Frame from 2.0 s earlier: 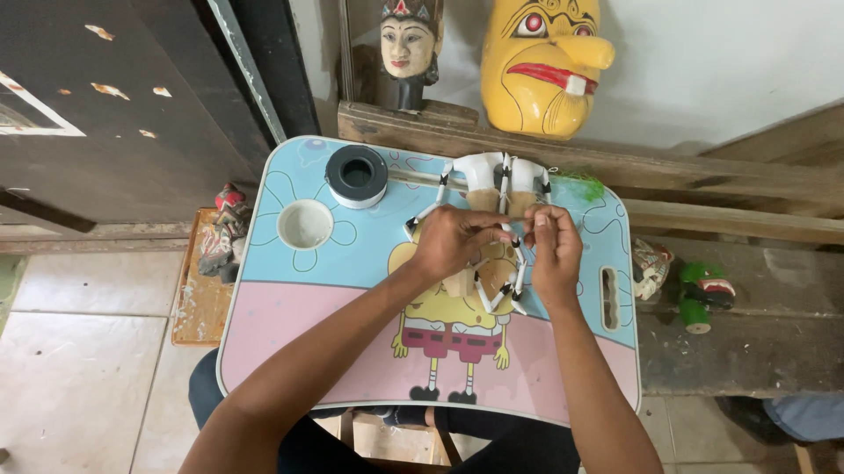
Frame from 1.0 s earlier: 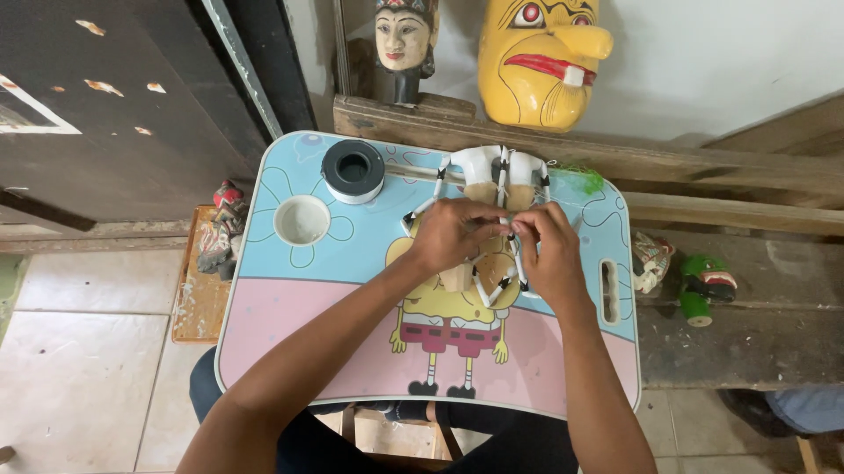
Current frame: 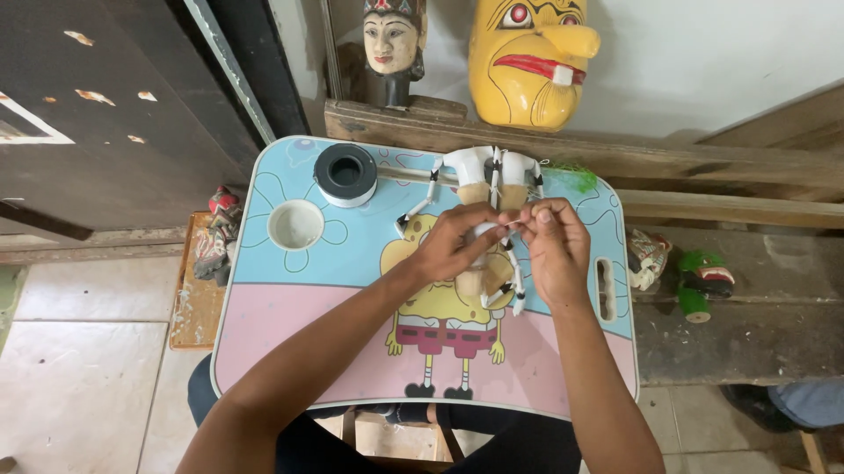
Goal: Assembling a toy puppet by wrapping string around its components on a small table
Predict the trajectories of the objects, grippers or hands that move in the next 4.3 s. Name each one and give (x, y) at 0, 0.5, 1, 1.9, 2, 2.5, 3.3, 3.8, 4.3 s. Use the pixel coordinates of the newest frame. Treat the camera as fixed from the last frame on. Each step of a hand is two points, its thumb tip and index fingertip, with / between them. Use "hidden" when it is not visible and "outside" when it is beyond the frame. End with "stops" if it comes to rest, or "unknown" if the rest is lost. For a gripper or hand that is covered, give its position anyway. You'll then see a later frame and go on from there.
left hand: (502, 230)/(508, 230) (490, 214)/(503, 215) (481, 198)/(482, 207) (490, 212)/(483, 229) (488, 213)/(483, 230) (489, 223)/(481, 234) (480, 215)/(481, 219) (477, 207)/(478, 208) (479, 206)/(480, 199)
right hand: (542, 213)/(533, 214) (535, 193)/(525, 196) (523, 195)/(512, 196) (500, 221)/(495, 209) (494, 228)/(502, 206) (501, 206)/(507, 196) (496, 215)/(493, 207) stops

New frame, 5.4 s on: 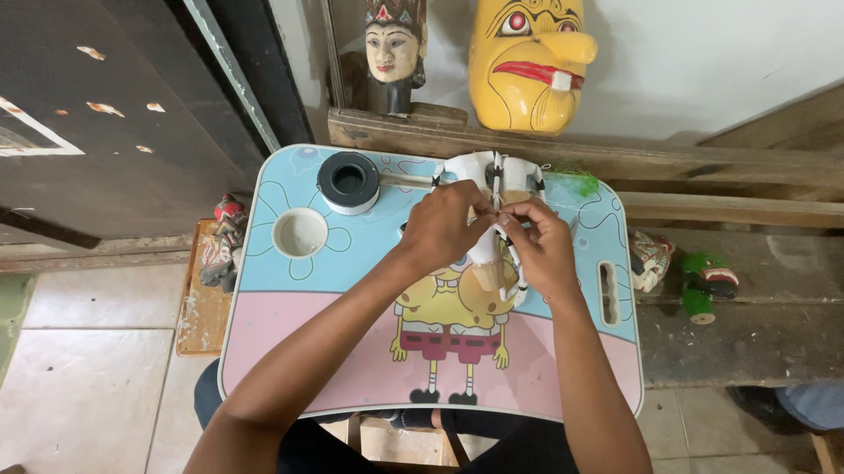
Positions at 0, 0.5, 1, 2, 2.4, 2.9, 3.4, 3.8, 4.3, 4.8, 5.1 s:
left hand: (485, 217)/(486, 213) (494, 220)/(489, 220) (489, 207)/(486, 213) (496, 194)/(506, 197) (493, 190)/(503, 196) (487, 189)/(497, 195) (486, 188)/(492, 193) (489, 185)/(497, 192) (487, 184)/(496, 189) (484, 179)/(493, 185) (475, 173)/(483, 178)
right hand: (503, 215)/(498, 215) (504, 216)/(499, 216) (505, 218)/(503, 216) (500, 223)/(499, 229) (498, 224)/(504, 228) (488, 224)/(494, 223) (490, 220)/(487, 214) (478, 225)/(479, 216) (484, 219)/(492, 217) (487, 218)/(492, 221) (493, 219)/(495, 218)

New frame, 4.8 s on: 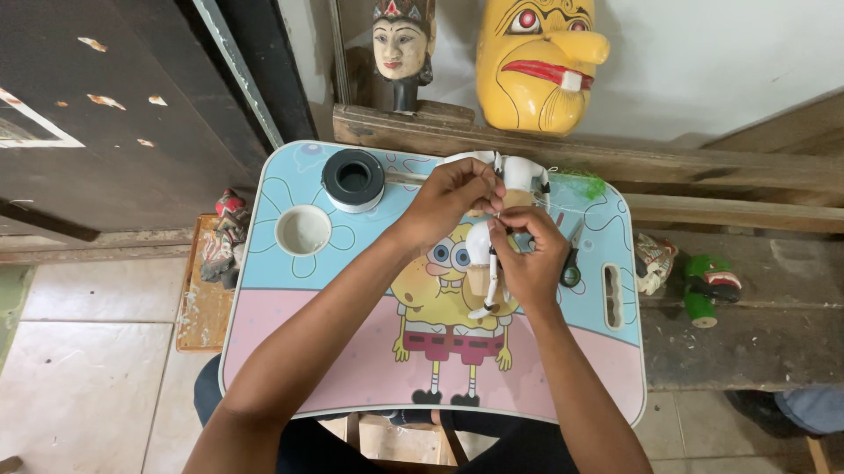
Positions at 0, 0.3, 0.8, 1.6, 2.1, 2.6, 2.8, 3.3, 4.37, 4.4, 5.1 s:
left hand: (491, 180)/(500, 186) (482, 173)/(490, 178) (483, 172)/(491, 178) (465, 198)/(470, 198) (461, 201)/(472, 202) (460, 199)/(469, 199) (460, 196)/(471, 196) (474, 201)/(486, 202) (512, 237)/(516, 218) (512, 238)/(516, 221) (509, 226)/(510, 210)
right hand: (494, 219)/(499, 222) (499, 220)/(501, 219) (515, 216)/(515, 216) (515, 222)/(513, 224) (516, 224)/(508, 224) (508, 230)/(502, 223) (503, 231)/(496, 222) (501, 234)/(489, 228) (525, 212)/(522, 205) (524, 213)/(522, 205) (514, 217)/(509, 216)

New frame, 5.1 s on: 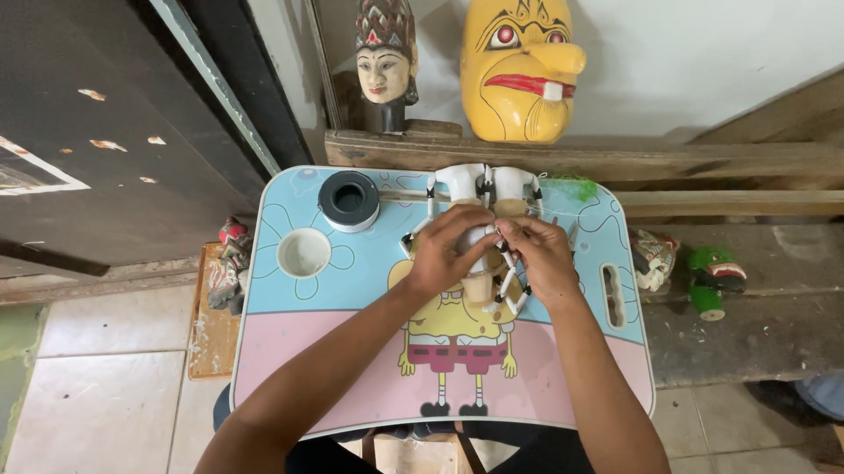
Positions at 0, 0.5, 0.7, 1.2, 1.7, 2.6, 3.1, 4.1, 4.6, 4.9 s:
white wooden puppet torso with strung jointed arm: (477, 261) (476, 261) (475, 262) (484, 256) (490, 257) (487, 255) (488, 255) (488, 254) (488, 255) (500, 237)
left hand: (500, 235)/(499, 220) (489, 226)/(494, 222) (475, 216)/(483, 213) (465, 206)/(469, 205) (477, 216)/(478, 215) (486, 217)/(487, 214) (490, 220)/(491, 207) (462, 202)/(465, 199) (462, 202)/(467, 199) (468, 203)/(473, 200)
right hand: (506, 225)/(501, 225) (503, 224)/(498, 216) (487, 238)/(498, 203) (487, 246)/(499, 196) (504, 237)/(516, 201) (489, 219)/(489, 212) (498, 217)/(495, 215) (480, 236)/(497, 200) (469, 254)/(484, 229) (489, 240)/(504, 218)

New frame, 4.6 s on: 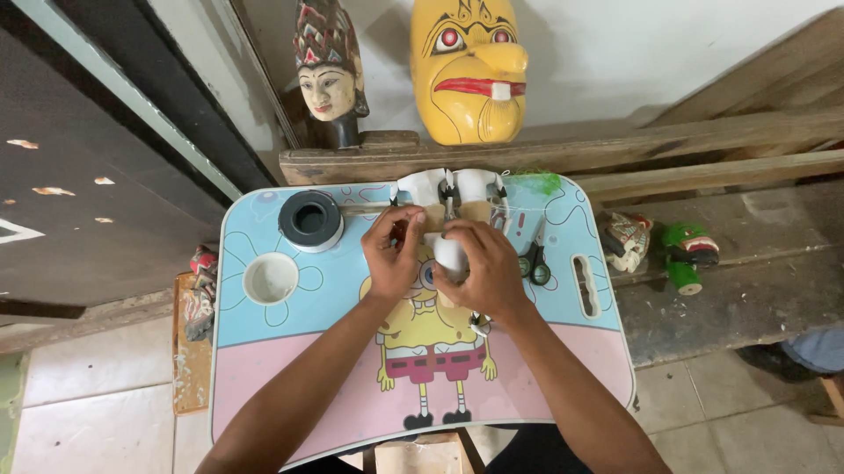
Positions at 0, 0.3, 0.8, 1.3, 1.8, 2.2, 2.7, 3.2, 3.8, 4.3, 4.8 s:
white wooden puppet torso with strung jointed arm: (451, 263) (461, 245) stops
left hand: (419, 213)/(424, 210) (424, 214)/(429, 210) (433, 225)/(444, 217) (431, 224)/(442, 226) (434, 223)/(440, 222) (432, 224)/(441, 222) (433, 223)/(440, 224) (434, 226)/(440, 225) (436, 227)/(438, 224) (448, 232)/(438, 212) (436, 222)/(439, 217)
right hand: (433, 264)/(445, 238) (451, 248)/(462, 225) (463, 248)/(470, 216) stops

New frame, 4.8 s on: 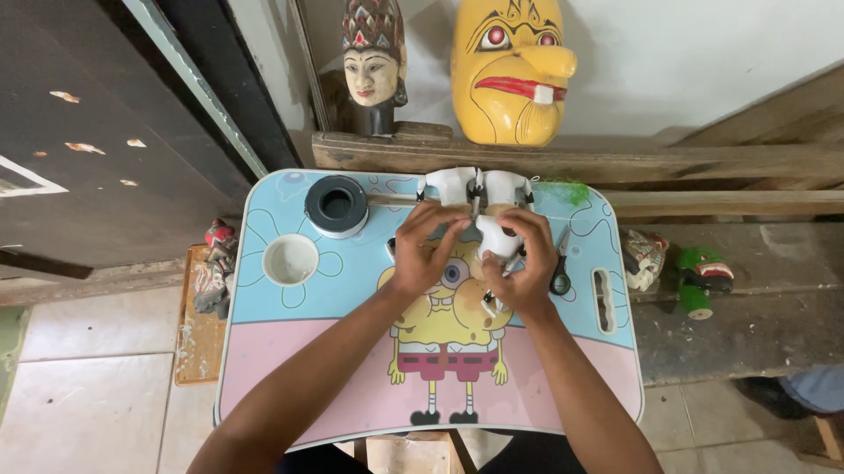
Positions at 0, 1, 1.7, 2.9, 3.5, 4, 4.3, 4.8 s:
right hand: (489, 248)/(498, 219) (486, 243)/(501, 221) (492, 239)/(505, 218) (490, 235)/(502, 217) (487, 235)/(501, 216) (487, 231)/(502, 215) (488, 231)/(518, 202) (486, 235)/(502, 223)

